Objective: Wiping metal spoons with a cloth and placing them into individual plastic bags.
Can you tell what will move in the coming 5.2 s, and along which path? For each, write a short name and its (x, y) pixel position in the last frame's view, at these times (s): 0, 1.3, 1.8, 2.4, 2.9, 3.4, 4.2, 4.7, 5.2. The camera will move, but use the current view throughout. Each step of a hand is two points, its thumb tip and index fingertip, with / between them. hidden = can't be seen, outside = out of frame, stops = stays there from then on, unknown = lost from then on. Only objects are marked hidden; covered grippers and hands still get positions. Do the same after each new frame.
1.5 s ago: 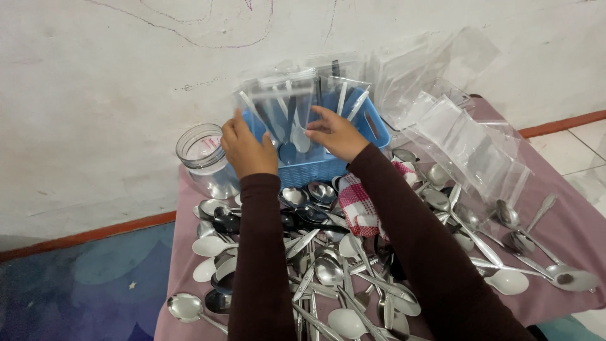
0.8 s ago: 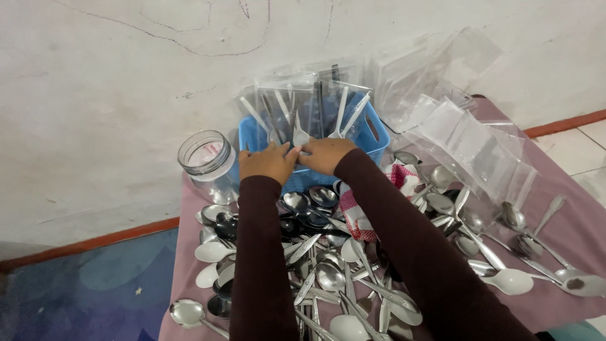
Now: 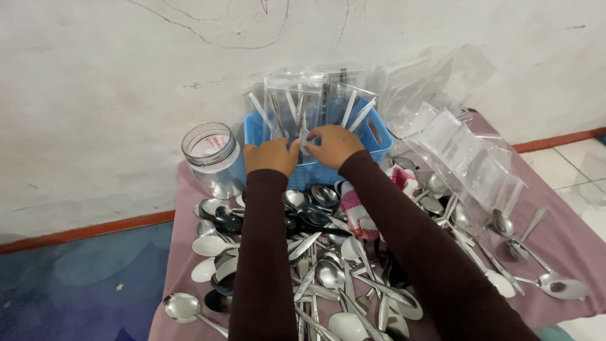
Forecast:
red and white checkered cloth: (360, 210) (388, 192) (391, 189) (414, 193) (423, 194) stops
metal spoon: hidden hidden hidden hidden hidden (369, 210) (357, 200) (353, 191) (340, 194)
left hand: (300, 140)/(286, 145) (377, 267)/(370, 224) (364, 248)/(356, 208) (349, 238)/(351, 237) (357, 240)/(359, 239) (369, 250)/(354, 230) (347, 225)/(341, 240) (329, 221)/(342, 232) (330, 225)/(325, 210)
right hand: (302, 142)/(308, 139) (367, 232)/(366, 220) (362, 216)/(358, 207) (406, 183)/(404, 174) (356, 236)/(360, 228) (395, 187)/(393, 188) (364, 233)/(371, 235) (407, 176)/(403, 175) (393, 196)/(394, 183)

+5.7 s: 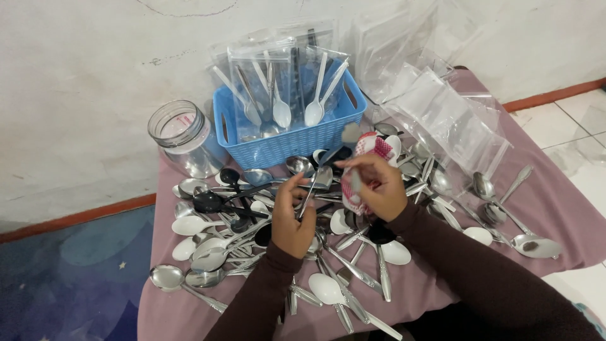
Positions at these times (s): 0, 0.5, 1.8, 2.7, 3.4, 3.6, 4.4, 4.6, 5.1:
red and white checkered cloth: (367, 166) (367, 166) (367, 166) (367, 166) (367, 166) (367, 166) (351, 168) (372, 149) (345, 178)
metal spoon: (312, 188) hidden (284, 163) (316, 178) (317, 184) (325, 194) (280, 174) (306, 179) (324, 190)
metal spoon: (353, 156) (361, 165) (339, 157) (327, 181) (336, 191) (343, 186) (298, 166) (324, 176) (332, 188)
left hand: (309, 204)/(301, 175) (313, 211)/(299, 201) (288, 184)/(285, 163) (319, 195)/(316, 181) (337, 210)/(328, 184) (339, 213)/(338, 190) (295, 189)/(294, 175) (313, 199)/(319, 184) (328, 212)/(335, 207)
right hand: (347, 176)/(346, 162) (355, 164)/(356, 154) (338, 184)/(333, 177) (329, 199)/(329, 187) (331, 186)/(341, 180) (345, 175)/(348, 175) (362, 161)/(371, 174) (405, 149)/(394, 151) (347, 178)/(346, 152)

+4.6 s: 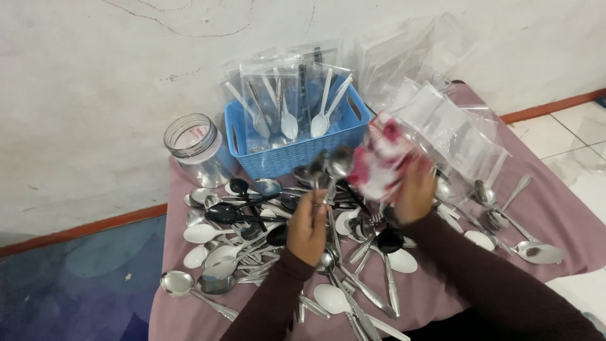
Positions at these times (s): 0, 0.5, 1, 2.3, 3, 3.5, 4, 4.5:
red and white checkered cloth: (381, 159) (354, 188) (353, 199) (366, 193) (373, 192) (378, 210) (373, 207) (372, 206)
metal spoon: (314, 189) (332, 200) (328, 202) (335, 209) (336, 201) (341, 204) (346, 218) (349, 217)
metal spoon: (331, 187) (339, 198) (334, 197) hidden (342, 203) (355, 216) (351, 223) hidden
left hand: (321, 209)/(327, 194) (336, 221)/(342, 216) (332, 216)/(339, 212) (337, 219)/(344, 219) (334, 221)/(344, 213) (340, 231)/(348, 231) (346, 228)/(349, 218) (346, 228)/(348, 220)
right hand: (409, 160)/(398, 162) (353, 189)/(352, 163) (347, 194)/(345, 181) (364, 176)/(363, 166) (397, 145)/(366, 149) (377, 186)/(358, 181) (362, 193)/(362, 179) (364, 190)/(364, 178)

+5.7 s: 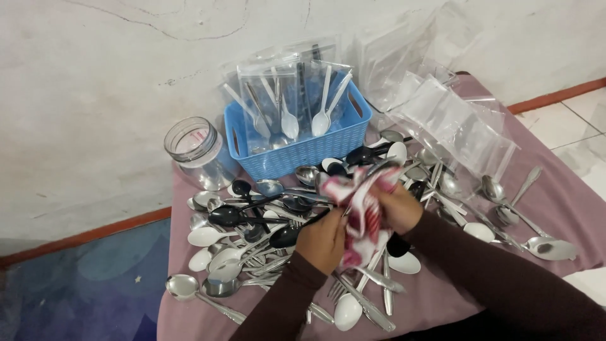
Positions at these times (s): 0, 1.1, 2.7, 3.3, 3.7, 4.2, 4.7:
red and white checkered cloth: (363, 207) (366, 213) (387, 166) (385, 174) (381, 184) (377, 194) (362, 220)
left hand: (342, 224)/(345, 218) (351, 226)/(346, 228) (342, 215)/(339, 226) (353, 229)/(348, 233) (351, 226)/(345, 236) (352, 226)/(343, 230) (340, 238)/(342, 226)
right hand: (362, 192)/(359, 175) (376, 178)/(358, 181) (423, 189)/(386, 137) (356, 203)/(365, 163) (381, 169)/(375, 148) (386, 168)/(380, 154) (357, 203)/(344, 195)

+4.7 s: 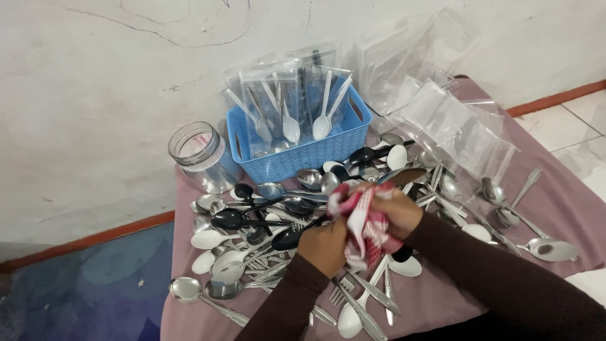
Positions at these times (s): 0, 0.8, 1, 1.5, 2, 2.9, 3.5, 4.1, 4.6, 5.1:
red and white checkered cloth: (364, 222) (373, 194) (362, 221) (375, 184) (369, 202) (368, 215) stops
metal spoon: hidden hidden hidden hidden (316, 180) (312, 171) (320, 176) (431, 162) (383, 158) (364, 187)
metal spoon: (386, 187) (384, 184) (384, 183) (360, 180) (336, 176) (330, 169) (326, 174) (415, 150) (403, 158) (376, 186)
clear plastic zip bag: hidden hidden hidden hidden (464, 133) (472, 137) (357, 195) (353, 182) (317, 178) (294, 224)
left hand: (343, 240)/(344, 228) (346, 225)/(340, 228) (343, 224)/(341, 226) (340, 216)/(338, 221) (318, 213)/(325, 213) (311, 210)/(322, 215) (324, 210)/(324, 196) (325, 208)/(323, 190) (278, 199)/(256, 182) (374, 264)/(325, 181)
right hand: (360, 205)/(347, 197) (381, 172)/(384, 147) (353, 215)/(346, 197) (399, 151)/(398, 150) (374, 177)/(384, 138) (448, 126)/(455, 103) (341, 226)/(328, 194) (402, 156)/(387, 161) (376, 172)/(374, 170) (356, 214)/(366, 223)

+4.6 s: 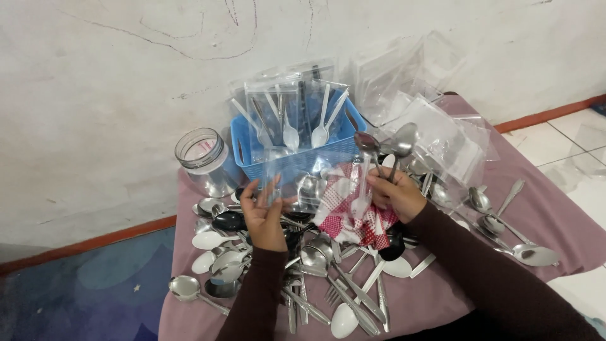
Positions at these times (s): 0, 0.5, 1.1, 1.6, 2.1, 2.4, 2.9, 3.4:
metal spoon: (376, 164) (358, 190) (349, 192) (310, 204) (309, 217) (311, 216) (310, 202) (311, 204)
metal spoon: (395, 164) (369, 189) (360, 191) (317, 196) (306, 211) (307, 210) (302, 200) (299, 198)
clear plastic zip bag: (314, 180) (293, 221) (253, 191) (224, 195) (232, 191) (235, 189) (232, 191) (233, 194)
left hand: (277, 200)/(257, 184) (366, 258)/(322, 181) (302, 209)/(264, 180) (223, 199)/(235, 179) (261, 195)/(250, 168) (273, 199)/(251, 171) (273, 195)/(259, 170) (281, 196)/(272, 170)
right hand: (370, 177)/(368, 175) (350, 216)/(360, 224) (346, 208)/(347, 220) (326, 209)/(315, 219) (304, 225)/(295, 217) (306, 223)/(298, 211) (313, 212)/(306, 210) (316, 210)/(312, 221)

